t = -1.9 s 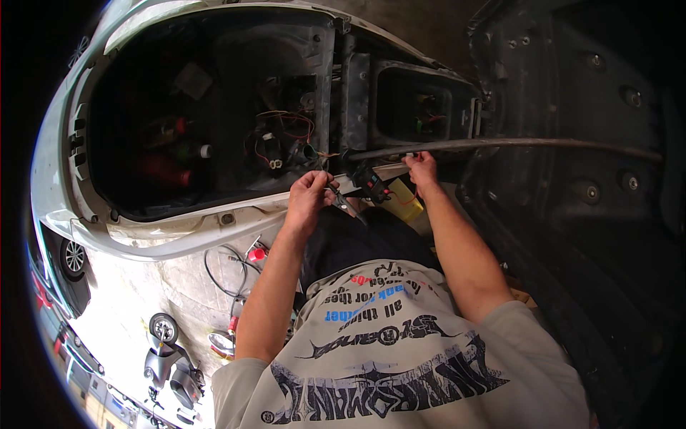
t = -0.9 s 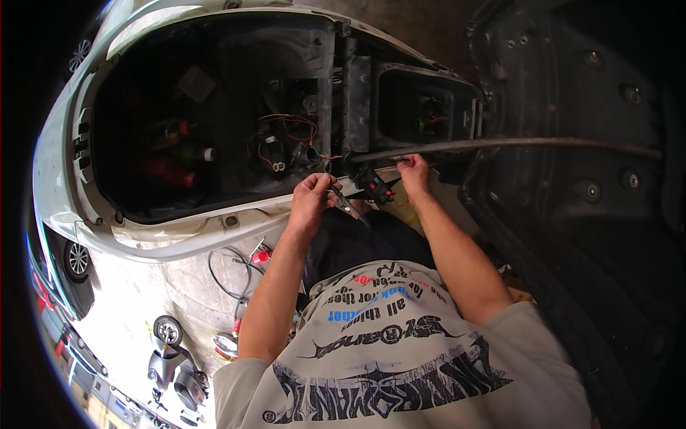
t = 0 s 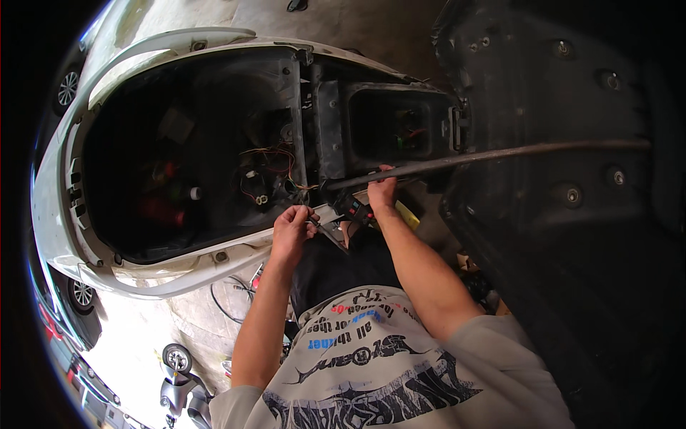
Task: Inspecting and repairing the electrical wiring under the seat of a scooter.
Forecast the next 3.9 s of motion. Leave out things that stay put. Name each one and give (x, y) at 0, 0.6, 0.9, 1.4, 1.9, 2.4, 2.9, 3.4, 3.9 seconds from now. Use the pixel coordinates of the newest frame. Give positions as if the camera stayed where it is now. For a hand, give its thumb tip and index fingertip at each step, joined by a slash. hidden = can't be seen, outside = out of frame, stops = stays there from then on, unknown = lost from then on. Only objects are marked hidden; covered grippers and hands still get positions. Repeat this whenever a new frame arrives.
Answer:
right hand: (369, 176)/(380, 166) (378, 173)/(376, 173) (377, 174)/(377, 179) (361, 175)/(372, 175) (355, 178)/(371, 173) (355, 177)/(372, 175) (360, 174)/(375, 174) (369, 181)/(374, 174) (346, 236)/(348, 238)

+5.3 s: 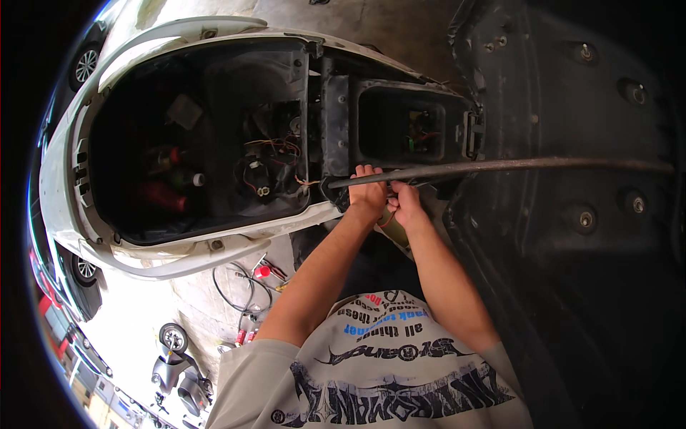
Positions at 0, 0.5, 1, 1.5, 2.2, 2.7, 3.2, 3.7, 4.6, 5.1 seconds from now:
left hand: (382, 188)/(375, 173) (372, 177)/(374, 172) (371, 177)/(373, 174) (374, 177)/(375, 175) (372, 180)/(377, 170) (375, 178)/(375, 170) (375, 181)/(377, 172) (374, 181)/(380, 174) (371, 183)/(378, 177) (369, 186)/(381, 176)
right hand: (393, 183)/(391, 181) (392, 181)/(394, 183) (389, 181)/(390, 181) (391, 185)/(395, 186) (394, 187)/(396, 182) (386, 184)/(389, 176) (386, 187)/(388, 188) (381, 186)/(387, 186) stops

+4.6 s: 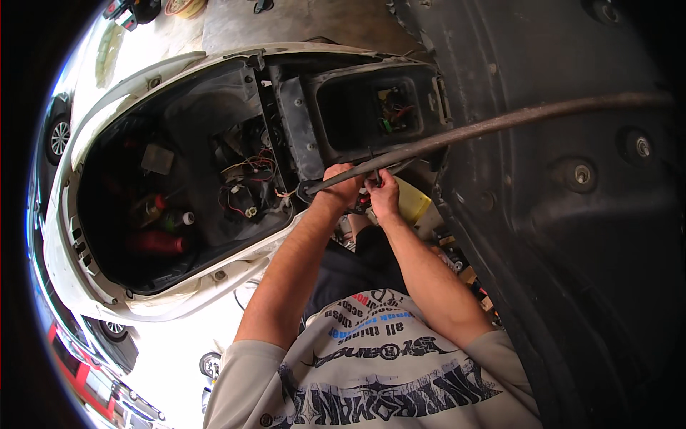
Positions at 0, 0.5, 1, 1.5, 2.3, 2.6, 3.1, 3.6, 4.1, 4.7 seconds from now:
circuit test probe with red clip lead: (376, 175) (377, 175) (379, 166) (379, 166) (377, 167) (382, 164) (384, 164) (388, 161) hidden hidden
left hand: (355, 176)/(361, 168) (354, 180)/(363, 166) (355, 179)/(364, 163) (357, 175)/(362, 168) (353, 178)/(364, 166) (361, 178)/(369, 165) (362, 182)/(367, 166) (363, 179)/(367, 164) (369, 181)/(368, 164) (373, 185)/(372, 159)
right hand: (368, 180)/(369, 177) (368, 180)/(370, 178) (371, 172)/(370, 175) (371, 168)/(372, 169) (371, 169)/(373, 173) (373, 168)/(374, 172) (375, 168)/(374, 171) (375, 167)/(375, 169) (377, 161)/(375, 162) (384, 156)/(379, 159)

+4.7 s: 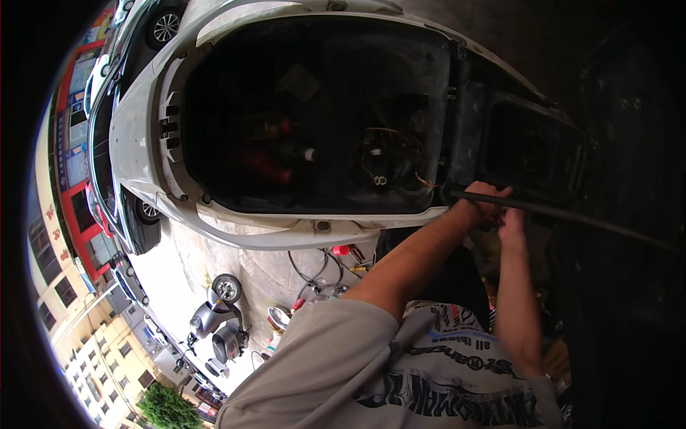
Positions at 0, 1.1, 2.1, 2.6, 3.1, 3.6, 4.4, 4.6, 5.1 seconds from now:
circuit test probe with red clip lead: hidden (511, 197) (519, 209) (519, 218) (524, 214) (519, 191) (514, 203) (517, 205) (520, 207)
left hand: (498, 212)/(507, 190) (486, 202)/(485, 200) (492, 198)/(498, 190) (486, 206)/(490, 197) (485, 209)/(492, 197) (483, 207)/(493, 197) (481, 202)/(485, 193) stops
right hand: (511, 190)/(504, 190) (501, 192)/(495, 195) (511, 205)/(507, 211) (512, 220)/(504, 218) (513, 214)/(507, 214) (512, 188)/(508, 187) (508, 204)/(507, 193) (509, 204)/(509, 192) (512, 209)/(511, 197)

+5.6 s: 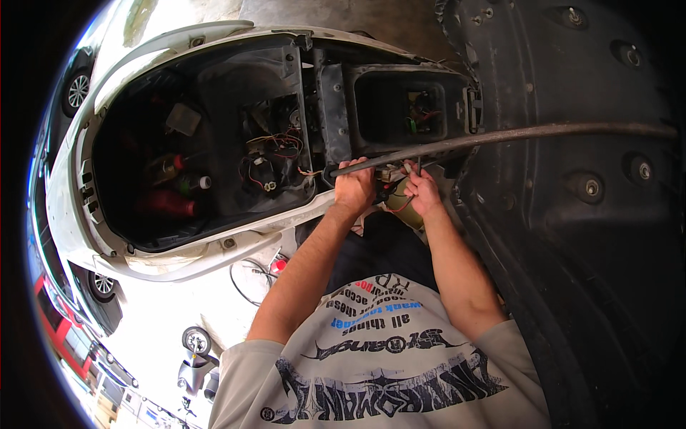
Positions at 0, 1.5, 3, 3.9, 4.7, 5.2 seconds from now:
circuit test probe with red clip lead: (418, 168) (391, 180) (389, 199) (381, 204) (387, 204) (392, 205)
left hand: (373, 175)/(373, 170) (364, 186)/(369, 172) (368, 195)/(364, 169) (371, 190)/(366, 168) stops
right hand: (411, 171)/(407, 162) (386, 186)/(383, 178) (393, 207)/(391, 215) (378, 200)/(372, 208) (382, 194)/(377, 203) (386, 194)/(379, 206)

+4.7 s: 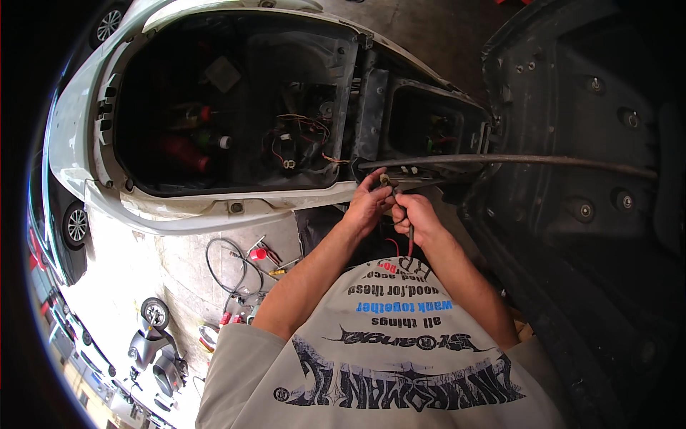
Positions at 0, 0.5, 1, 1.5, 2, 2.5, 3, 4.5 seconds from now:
circuit test probe with red clip lead: (401, 205) (404, 208) (403, 211) (401, 196) (404, 195) (416, 199) (412, 194) (410, 195)
left hand: (390, 189)/(385, 171) (391, 190)/(385, 171) (394, 191)/(388, 171) (398, 190)/(391, 170) (402, 191)/(395, 171) (405, 191)/(399, 173) stops
right hand: (398, 195)/(392, 202) (402, 195)/(393, 206) (430, 217)/(428, 208) (414, 179)/(406, 155) (306, 34)/(303, 29) (308, 43)/(307, 44) (320, 104)/(328, 108) (320, 113)/(330, 117)

